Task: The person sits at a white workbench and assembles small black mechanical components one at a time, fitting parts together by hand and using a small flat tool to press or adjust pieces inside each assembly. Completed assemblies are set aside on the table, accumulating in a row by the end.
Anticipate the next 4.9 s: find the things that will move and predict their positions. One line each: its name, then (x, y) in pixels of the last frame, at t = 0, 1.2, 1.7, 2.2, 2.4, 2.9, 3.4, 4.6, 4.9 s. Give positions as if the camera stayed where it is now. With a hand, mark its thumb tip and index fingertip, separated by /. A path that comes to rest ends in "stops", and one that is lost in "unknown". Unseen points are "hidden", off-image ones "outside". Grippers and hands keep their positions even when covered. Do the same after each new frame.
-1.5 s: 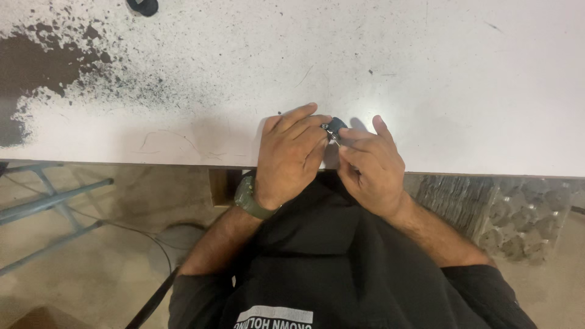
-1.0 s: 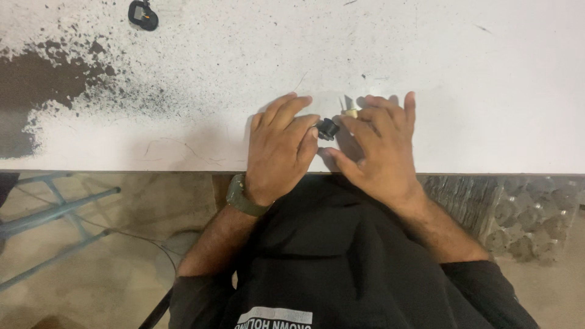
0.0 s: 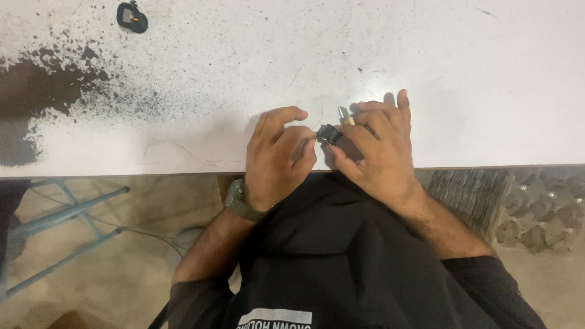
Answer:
small blade tool with taped handle: (348, 119) (350, 162) (365, 135) (441, 97) (416, 105) (357, 122) (353, 121) (351, 165) (350, 168)
small black plastic component: (328, 134) (335, 139) (355, 123) hidden hidden hidden hidden hidden hidden
small black plastic component: (132, 17) (132, 17) (140, 17) (147, 16) (248, 75) (330, 143) stops
left hand: (310, 143)/(307, 136) (324, 150)/(315, 149) (324, 147)/(318, 147) (151, 29)/(138, 10) (256, 89)/(244, 81) (326, 164)/(309, 147) (320, 152)/(340, 141) (324, 154)/(325, 149) (329, 154)/(328, 149)
right hand: (334, 151)/(341, 132) (344, 160)/(348, 155) (372, 143)/(369, 135) (441, 98)/(444, 90) (387, 128)/(378, 120) (333, 161)/(345, 128) (331, 157)/(341, 133) (345, 163)/(347, 156) (343, 164)/(347, 158)

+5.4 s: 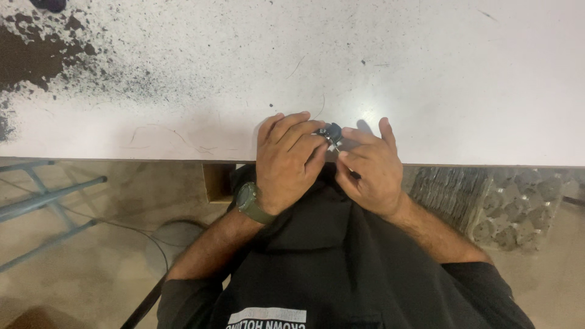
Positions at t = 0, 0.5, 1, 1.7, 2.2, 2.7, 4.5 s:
small blade tool with taped handle: (340, 152) (338, 151) (335, 151) (349, 117) (352, 120) (349, 121) (458, 94)
small black plastic component: (49, 4) (49, 4) (49, 4) (49, 4) (49, 4) (49, 4) outside
left hand: (322, 146)/(321, 142) (323, 147)/(323, 142) (317, 151)/(318, 147) (322, 143)/(324, 134) (324, 146)/(324, 137) (326, 150)/(325, 144) outside
right hand: (342, 157)/(343, 157) (342, 156)/(346, 157) (341, 158)/(341, 157) (332, 151)/(338, 126) (333, 154)/(341, 132) (334, 157)/(340, 134) (455, 101)/(467, 95)

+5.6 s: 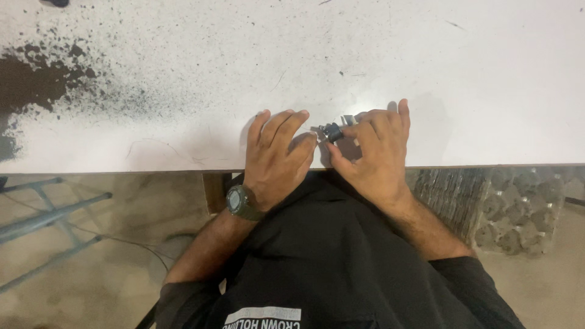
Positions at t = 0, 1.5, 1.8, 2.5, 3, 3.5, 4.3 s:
small blade tool with taped handle: (351, 121) (341, 161) (334, 159) (358, 121) (349, 122) (348, 125) (346, 165)
left hand: (314, 144)/(313, 135) (317, 148)/(315, 143) (313, 147)/(314, 143) (313, 150)/(306, 122) (313, 149)/(312, 146) (311, 145)/(309, 142) (318, 154)/(312, 151)
right hand: (331, 147)/(346, 131) (336, 159)/(339, 155) (336, 160)/(337, 159) (354, 141)/(349, 127) (330, 149)/(341, 130) (333, 154)/(339, 133) (339, 160)/(344, 156)

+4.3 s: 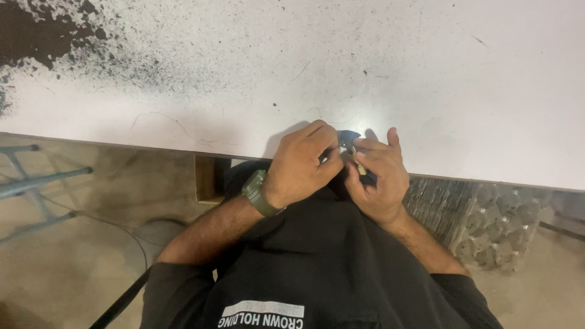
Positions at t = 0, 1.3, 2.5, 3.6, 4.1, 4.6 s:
small blade tool with taped handle: (358, 165) (455, 108) (355, 116) (351, 161) (349, 161) (343, 159)
small black plastic component: hidden (258, 44) (328, 129) (338, 135) stops
left hand: (335, 150)/(329, 147) (282, 43)/outside (330, 144)/(319, 121) (326, 147)/(326, 140) (329, 148)/(331, 142) (326, 146)/(326, 141)
right hand: (351, 159)/(359, 156) (452, 114)/(468, 109) (336, 149)/(344, 122) (344, 156)/(351, 151) (343, 157)/(349, 153) (341, 163)/(346, 161)

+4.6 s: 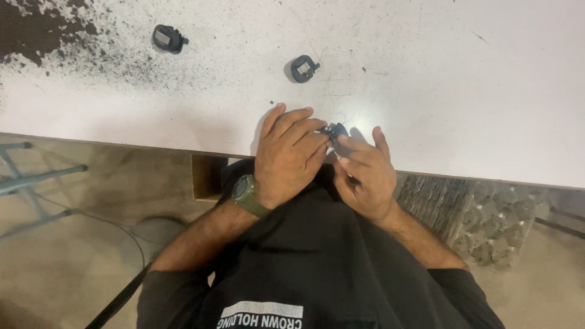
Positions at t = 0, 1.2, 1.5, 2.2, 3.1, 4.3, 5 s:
small blade tool with taped handle: (341, 158) (359, 120) (351, 123) (351, 168) (352, 167) (364, 112) (368, 117)
small black plastic component: (303, 69) (303, 69) (303, 69) (303, 69) (303, 69) (339, 125) (338, 129)
left hand: (324, 145)/(324, 140) (321, 142)/(319, 139) (328, 143)/(327, 136) (326, 150)/(319, 143) (326, 151)/(320, 145) (342, 147)/(325, 109) (320, 139)/(320, 134)
right hand: (339, 161)/(344, 160) (337, 147)/(351, 129) (334, 154)/(343, 134) (343, 160)/(351, 156) (344, 160)/(348, 156) (343, 150)/(353, 116) (347, 143)/(354, 125)

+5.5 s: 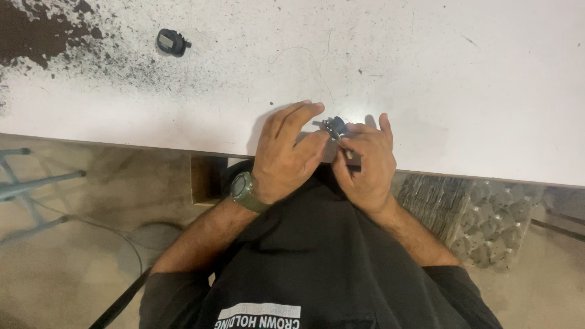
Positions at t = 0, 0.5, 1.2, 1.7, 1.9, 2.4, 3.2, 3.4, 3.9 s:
small blade tool with taped handle: (346, 153) (345, 155) (343, 157) (355, 112) (355, 116) (349, 120) (351, 120) (352, 148) (346, 160)
left hand: (322, 142)/(322, 136) (324, 139)/(320, 138) (319, 139)/(320, 133) (325, 126)/(323, 121) (326, 132)/(324, 128) (328, 141)/(328, 133) (316, 141)/(310, 136) (322, 144)/(312, 143) (323, 149)/(314, 145)
right hand: (339, 148)/(346, 142) (338, 151)/(344, 145) (339, 150)/(340, 146) (337, 141)/(346, 121) (334, 143)/(347, 125) (335, 148)/(341, 128) (335, 149)/(345, 130) (343, 151)/(350, 145) (340, 154)/(341, 147)

